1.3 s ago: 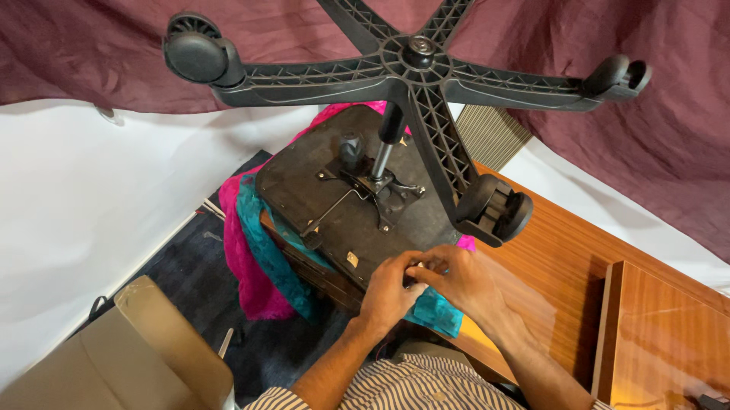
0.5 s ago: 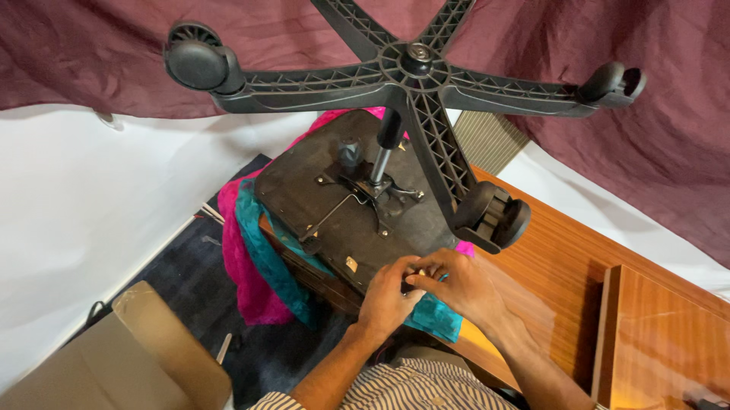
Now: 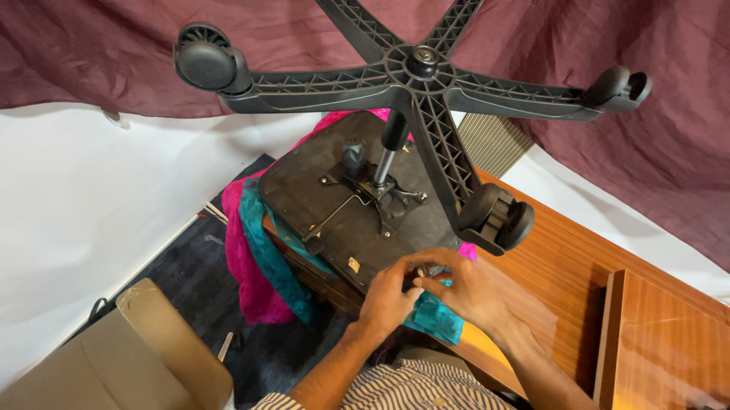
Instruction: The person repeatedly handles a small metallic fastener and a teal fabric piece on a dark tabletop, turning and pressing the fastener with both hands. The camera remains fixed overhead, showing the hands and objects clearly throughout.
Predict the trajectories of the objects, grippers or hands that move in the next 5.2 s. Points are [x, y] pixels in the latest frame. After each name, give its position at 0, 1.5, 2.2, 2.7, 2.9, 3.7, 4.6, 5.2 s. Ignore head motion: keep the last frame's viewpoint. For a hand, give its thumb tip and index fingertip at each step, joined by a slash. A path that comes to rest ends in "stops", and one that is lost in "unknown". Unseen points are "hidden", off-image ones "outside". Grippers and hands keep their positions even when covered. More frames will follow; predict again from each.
left hand: [422, 287]/[418, 261] [423, 289]/[419, 257] [426, 293]/[418, 259] [424, 294]/[423, 263] [427, 301]/[420, 264] [428, 293]/[426, 259] [431, 295]/[430, 270] [428, 295]/[426, 264]
right hand: [417, 281]/[413, 259] [418, 285]/[423, 269] [422, 281]/[431, 273] [419, 288]/[418, 273] [419, 283]/[423, 275] [422, 286]/[422, 273] stops

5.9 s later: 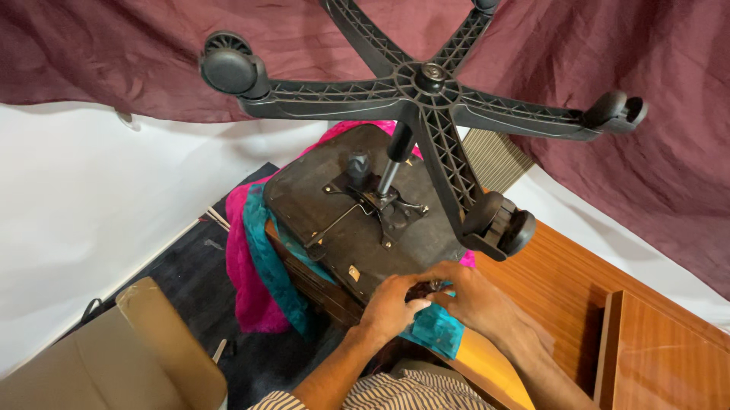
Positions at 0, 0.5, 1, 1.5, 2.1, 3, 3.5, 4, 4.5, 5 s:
left hand: [431, 303]/[429, 278] [428, 299]/[422, 278] [425, 300]/[413, 280] [425, 299]/[420, 274] [428, 299]/[426, 271] [426, 299]/[414, 282] [427, 298]/[423, 276] [428, 300]/[419, 284] [424, 296]/[423, 275] [422, 297]/[424, 275]
right hand: [429, 299]/[418, 279] [422, 295]/[418, 277] [422, 284]/[426, 269] [427, 281]/[430, 272] [426, 290]/[415, 271] [426, 290]/[430, 280] [425, 287]/[419, 272] [426, 281]/[435, 277] [425, 288]/[426, 264] [423, 290]/[416, 276]

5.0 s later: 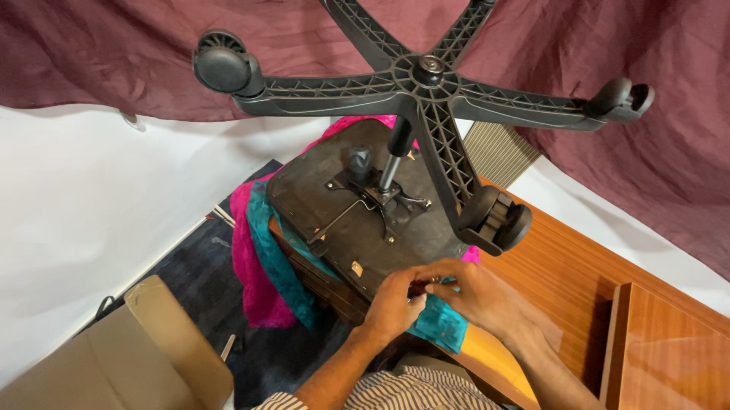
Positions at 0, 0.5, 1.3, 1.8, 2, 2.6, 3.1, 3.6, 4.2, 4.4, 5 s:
left hand: [426, 295]/[427, 273] [427, 300]/[424, 275] [428, 293]/[426, 269] [432, 298]/[424, 281] [429, 294]/[429, 269] [434, 301]/[430, 280] [431, 300]/[432, 272] [428, 292]/[427, 270] [433, 290]/[431, 268] [431, 294]/[428, 265] [426, 288]/[422, 258]
right hand: [425, 288]/[418, 274] [420, 291]/[422, 278] [422, 286]/[424, 272] [430, 280]/[438, 279] [427, 287]/[419, 271] [432, 283]/[440, 282] [428, 286]/[428, 265] [422, 282]/[416, 266] [425, 284]/[425, 264] [424, 284]/[422, 267] [421, 282]/[417, 258]

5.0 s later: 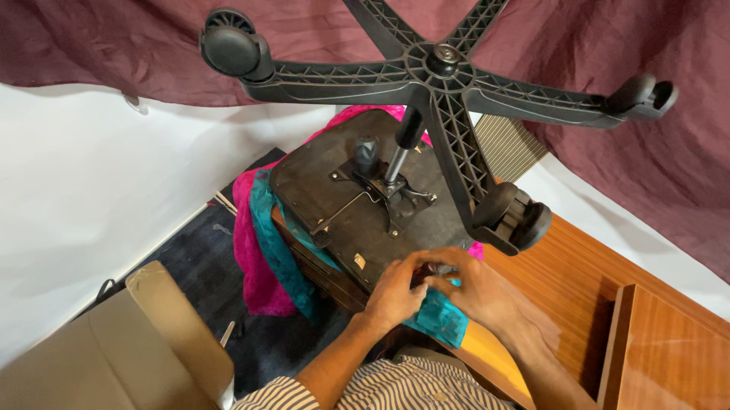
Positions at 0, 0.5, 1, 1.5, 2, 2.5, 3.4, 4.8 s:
right hand: [424, 279]/[420, 254] [423, 280]/[421, 269] [434, 280]/[440, 274] [427, 283]/[422, 258] [424, 286]/[416, 269] [431, 284]/[437, 272] [430, 286]/[437, 263] [433, 281]/[440, 274]

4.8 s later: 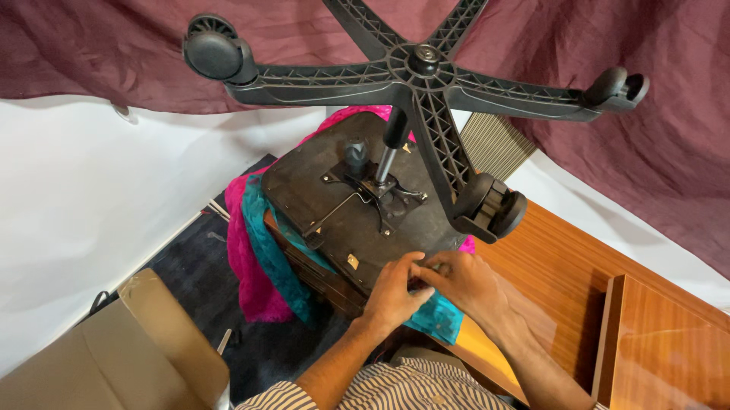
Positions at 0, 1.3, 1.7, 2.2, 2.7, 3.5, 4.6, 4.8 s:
left hand: [428, 291]/[422, 256] [427, 287]/[431, 265] [426, 289]/[423, 270] [426, 294]/[416, 268] [426, 289]/[422, 272] [428, 291]/[430, 266] stops
right hand: [427, 278]/[434, 270] [423, 285]/[412, 265] [420, 276]/[432, 269] [422, 276]/[421, 264] [426, 281]/[412, 265] [425, 284]/[411, 266] [430, 290]/[414, 268] [429, 285]/[417, 270]

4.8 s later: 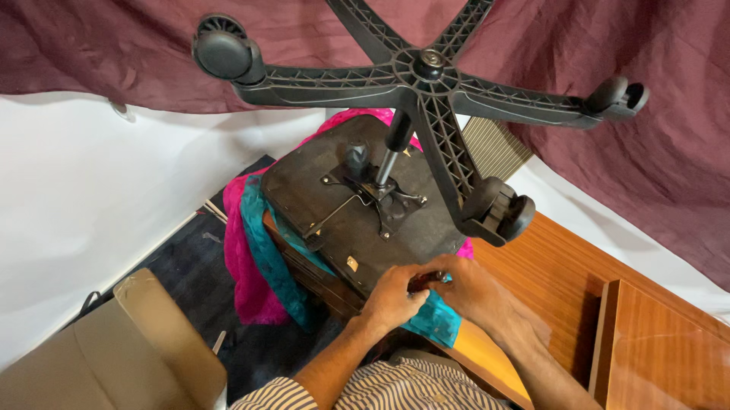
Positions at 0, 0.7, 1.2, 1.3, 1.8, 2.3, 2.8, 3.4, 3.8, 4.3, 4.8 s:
left hand: [427, 293]/[430, 273] [426, 290]/[426, 269] [428, 292]/[426, 271] [430, 294]/[422, 279] [422, 294]/[426, 276] [423, 294]/[425, 274] [428, 296]/[425, 276] [424, 292]/[425, 260] [423, 293]/[422, 254] [424, 295]/[423, 264] [422, 289]/[418, 273]
right hand: [429, 287]/[416, 272] [425, 283]/[421, 263] [424, 284]/[423, 270] [427, 281]/[435, 276] [418, 289]/[417, 272] [424, 292]/[412, 275] [427, 283]/[435, 279] [423, 286]/[414, 266] [422, 285]/[416, 267] [419, 283]/[422, 271] [421, 279]/[442, 277]

